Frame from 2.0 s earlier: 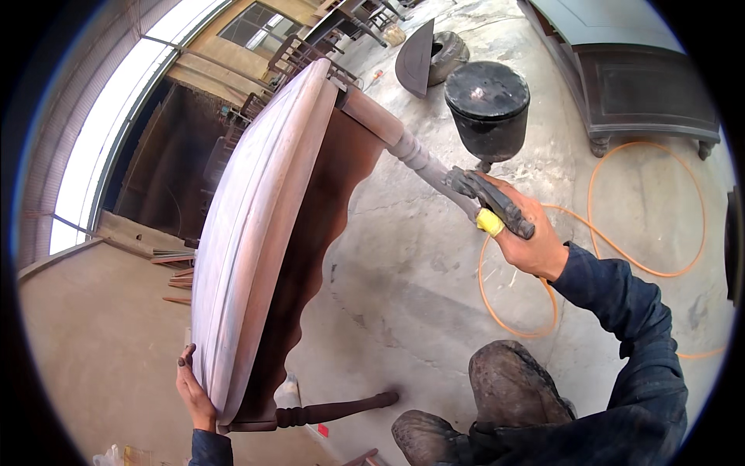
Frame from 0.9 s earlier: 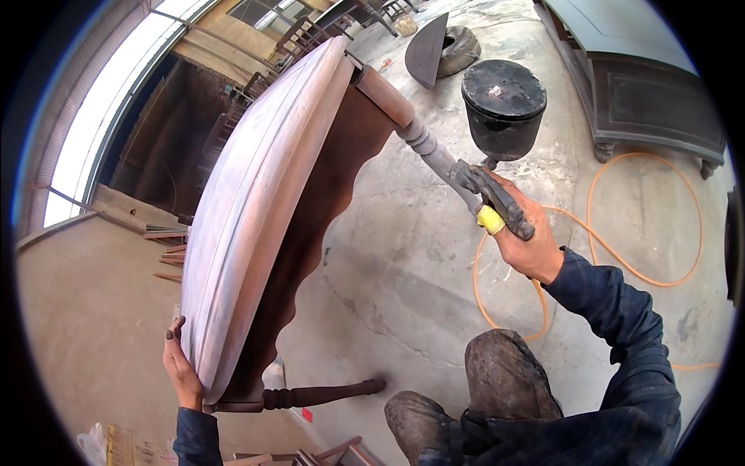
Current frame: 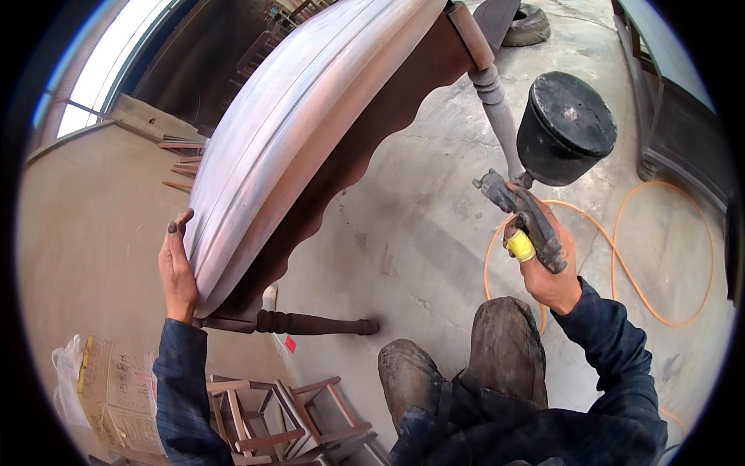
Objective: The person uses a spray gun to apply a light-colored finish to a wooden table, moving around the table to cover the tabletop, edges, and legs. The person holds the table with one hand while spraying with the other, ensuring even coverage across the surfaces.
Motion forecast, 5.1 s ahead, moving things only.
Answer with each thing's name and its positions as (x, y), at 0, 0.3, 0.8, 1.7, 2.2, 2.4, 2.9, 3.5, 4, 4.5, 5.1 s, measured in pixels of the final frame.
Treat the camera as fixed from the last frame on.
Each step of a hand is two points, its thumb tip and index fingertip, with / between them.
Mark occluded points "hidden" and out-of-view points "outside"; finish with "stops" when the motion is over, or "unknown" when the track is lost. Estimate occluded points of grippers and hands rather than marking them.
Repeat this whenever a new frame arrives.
spray gun with black paint cup: (519, 200) (471, 262) (460, 269) (370, 344) (363, 347) (346, 356) (286, 368) (281, 376) (261, 380) (249, 379) (283, 377)
left hand: (171, 226)/(190, 214) (173, 223)/(193, 212) (181, 211)/(202, 199) (175, 237)/(185, 212) (177, 230)/(185, 209) (174, 232)/(184, 210) (172, 237)/(189, 214) (183, 241)/(194, 218) (192, 247)/(196, 218) stops
right hand: (512, 239)/(511, 221) (471, 297)/(470, 292) (452, 307)/(450, 281) (374, 376)/(371, 365) (363, 375)/(359, 348) (350, 385)/(345, 363) (295, 397)/(289, 380) (295, 404)/(282, 386) (278, 405)/(261, 388) (275, 404)/(243, 386) (300, 403)/(280, 384)

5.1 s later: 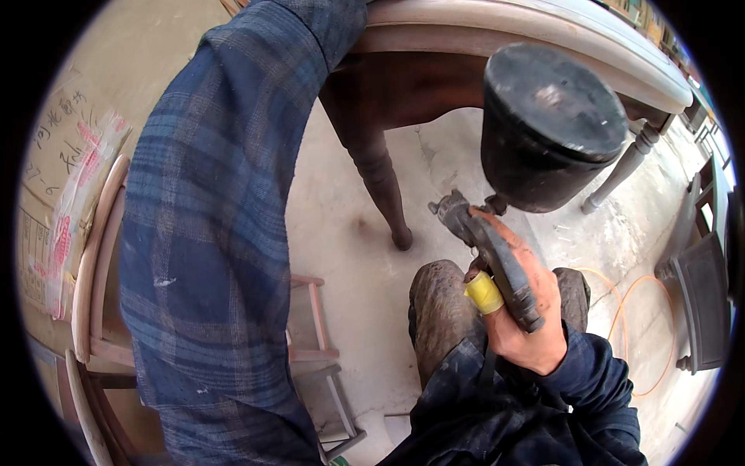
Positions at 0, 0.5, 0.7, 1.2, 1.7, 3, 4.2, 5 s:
spray gun with black paint cup: (484, 231) (512, 226) (505, 255) (572, 241) (585, 248) (578, 229) (677, 211) (695, 209)
right hand: (475, 289)/(475, 240) (492, 281)/(501, 243) (488, 304)/(496, 272) (540, 280)/(554, 248) (554, 279)/(567, 254) (560, 284)/(582, 241) (665, 232)/(677, 204) (684, 220)/(694, 198)

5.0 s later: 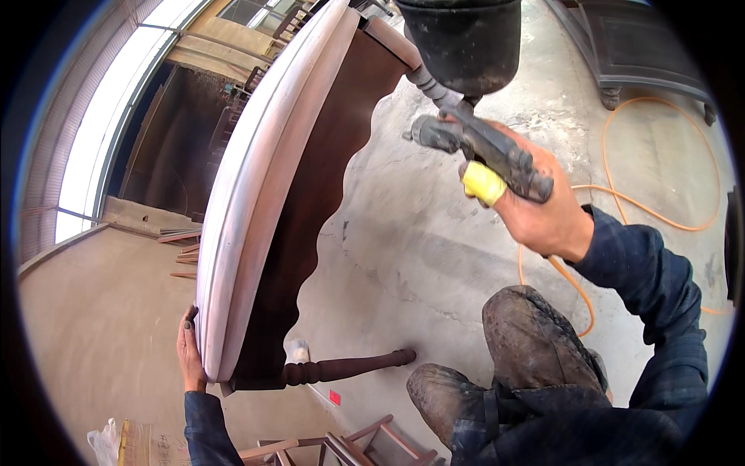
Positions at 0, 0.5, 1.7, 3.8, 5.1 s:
spray gun with black paint cup: (470, 130) (460, 192) (406, 318) (512, 44) (508, 79)
left hand: (185, 323)/(193, 307) (185, 326)/(193, 310) (185, 321)/(193, 303) (180, 307)/(190, 293) (180, 307)/(190, 292)
right hand: (471, 181)/(450, 129) (466, 246)/(450, 205) (424, 355)/(405, 327) (514, 78)/(493, 44) (503, 106)/(494, 74)

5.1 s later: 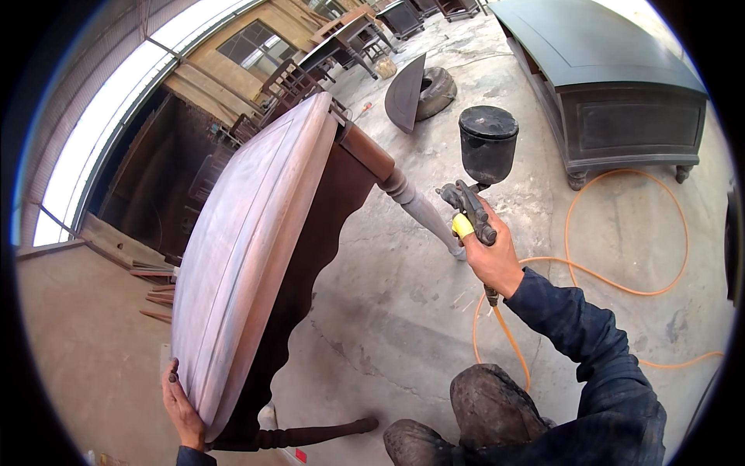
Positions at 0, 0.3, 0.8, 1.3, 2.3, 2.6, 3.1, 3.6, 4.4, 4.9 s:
spray gun with black paint cup: (471, 203) (420, 234) (480, 199) (417, 243) (409, 254) (411, 251) (458, 280) (500, 265) (488, 280) (497, 277)
left hand: (170, 379)/(176, 363) (170, 378)/(176, 362) (169, 379)/(175, 363) (168, 379)/(173, 363) (164, 380)/(170, 364) (167, 379)/(173, 361) (168, 379)/(171, 356) (163, 383)/(164, 360) (158, 387)/(153, 364) (160, 380)/(161, 358)
right hand: (462, 231)/(459, 196) (419, 262)/(414, 227) (474, 226)/(466, 195) (419, 263)/(413, 228) (412, 280)/(407, 243) (418, 277)/(407, 241) (456, 295)/(453, 276) (495, 280)/(495, 262) (485, 290)/(485, 273) (489, 286)/(489, 280)

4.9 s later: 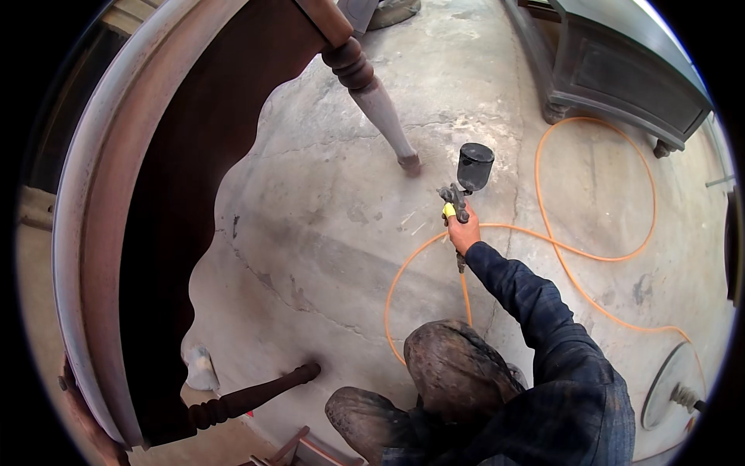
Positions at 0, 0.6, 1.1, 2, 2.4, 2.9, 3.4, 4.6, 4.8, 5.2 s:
spray gun with black paint cup: (459, 199) (491, 154) (475, 155) (451, 183) (428, 149) (427, 209) (427, 179) outside outside outside
left hand: (66, 389)/(63, 353) (67, 383)/(69, 346) (67, 385)/(66, 344) (64, 374)/(66, 336) (66, 360)/(67, 322) (66, 378)/(56, 337) (71, 371)/(63, 327) (71, 375)/(80, 350) stops
right hand: (448, 209)/(448, 202) (476, 169)/(470, 170) (460, 175)/(460, 144) (437, 206)/(439, 176) (409, 180)/(416, 133) (422, 218)/(424, 197) (421, 198)/(421, 169) outside outside outside

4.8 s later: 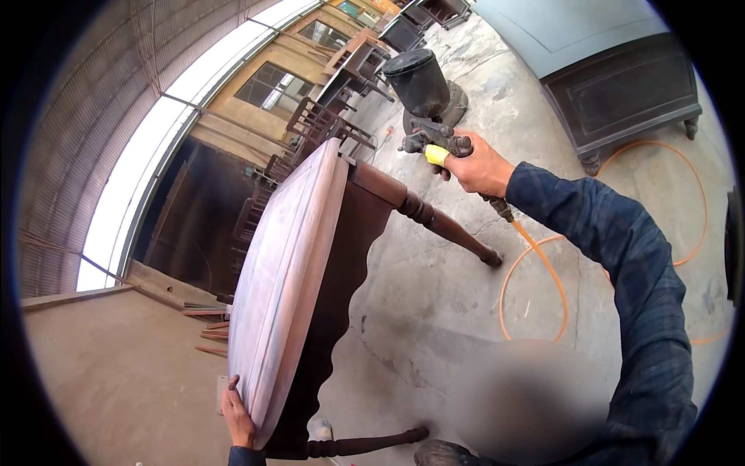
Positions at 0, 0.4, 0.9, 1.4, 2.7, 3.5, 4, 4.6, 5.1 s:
spray gun with black paint cup: (435, 134) (425, 130) (437, 148) (417, 133) (410, 125) (422, 296) (435, 187) (415, 342) (420, 341)
left hand: (229, 387)/(238, 379) (229, 389)/(237, 380) (228, 390)/(236, 382) (229, 390)/(237, 381) (230, 389)/(236, 380) (230, 389)/(236, 381) (231, 388)/(237, 379) (236, 385)/(241, 378) (242, 377)/(247, 370)
right hand: (431, 156)/(419, 146) (425, 156)/(414, 150) (443, 175)/(430, 172) (419, 160)/(415, 160) (411, 148)/(404, 147) (441, 327)/(411, 293) (441, 217)/(427, 210) (433, 378)/(411, 346) (425, 388)/(412, 352)

